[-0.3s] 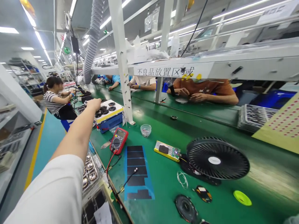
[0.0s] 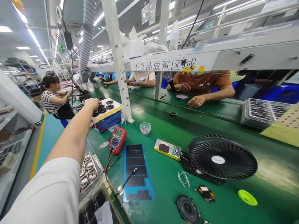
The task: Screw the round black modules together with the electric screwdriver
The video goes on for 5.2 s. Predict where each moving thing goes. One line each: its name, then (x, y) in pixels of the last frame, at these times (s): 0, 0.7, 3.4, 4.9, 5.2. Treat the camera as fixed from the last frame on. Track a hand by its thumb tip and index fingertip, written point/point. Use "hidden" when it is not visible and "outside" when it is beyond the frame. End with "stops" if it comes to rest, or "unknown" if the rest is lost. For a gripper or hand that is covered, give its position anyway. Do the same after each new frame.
left hand: (102, 105)/(99, 103) outside/(141, 216) outside outside outside

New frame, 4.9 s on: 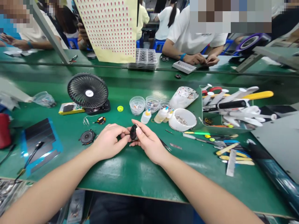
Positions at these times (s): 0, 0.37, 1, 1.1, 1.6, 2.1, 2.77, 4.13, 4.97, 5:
round black module: (134, 132) (133, 133) (133, 132) (133, 132) (137, 130) (135, 134) (133, 138) outside hidden hidden
left hand: (127, 134)/(127, 139) (126, 134)/(125, 140) (126, 133)/(126, 137) (126, 133)/(126, 139) (123, 131)/(122, 135) (125, 129)/(129, 131) (130, 133)/(128, 141) outside outside unknown
right hand: (135, 128)/(130, 120) (135, 131)/(128, 120) (136, 129)/(130, 119) (136, 129)/(129, 120) (142, 122)/(133, 118) (129, 141)/(133, 116) (125, 146)/(129, 123) unknown

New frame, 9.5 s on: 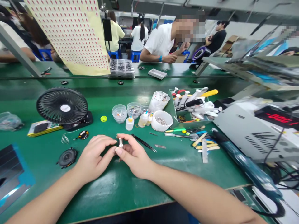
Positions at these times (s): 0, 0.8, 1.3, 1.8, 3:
left hand: (113, 147)/(115, 144) (110, 144)/(110, 146) (118, 149)/(116, 155) (115, 148)/(113, 153) (117, 148)/(118, 153)
right hand: (115, 151)/(115, 137) (116, 148)/(116, 136) (119, 148)/(117, 136) (115, 156)/(113, 140) (123, 137)/(121, 130)

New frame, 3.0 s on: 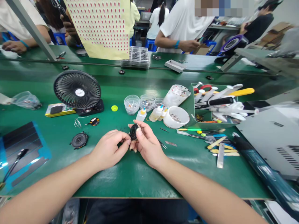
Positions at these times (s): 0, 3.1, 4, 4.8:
round black module: (79, 140) (79, 140) (109, 131) (134, 130)
left hand: (129, 139)/(129, 144) outside (112, 136)/(105, 122) (112, 145)/(104, 125)

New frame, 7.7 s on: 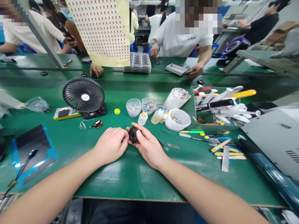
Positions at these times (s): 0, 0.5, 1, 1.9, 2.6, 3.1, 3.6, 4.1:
round black module: (133, 134) (136, 132) (134, 133) (135, 133) (140, 129) (140, 128) (132, 133) (129, 137)
left hand: (125, 137)/(125, 141) (121, 130)/(123, 130) (129, 139)/(129, 143) (127, 138)/(127, 142) (128, 137)/(126, 136) (159, 205)/(146, 182) (128, 134)/(130, 134) (126, 129)/(127, 135)
right hand: (136, 131)/(132, 124) (139, 129)/(136, 122) (137, 131)/(134, 123) (138, 132)/(135, 123) (146, 121)/(139, 121) (146, 120)/(139, 119) (140, 126)/(135, 130) (136, 133)/(132, 135)

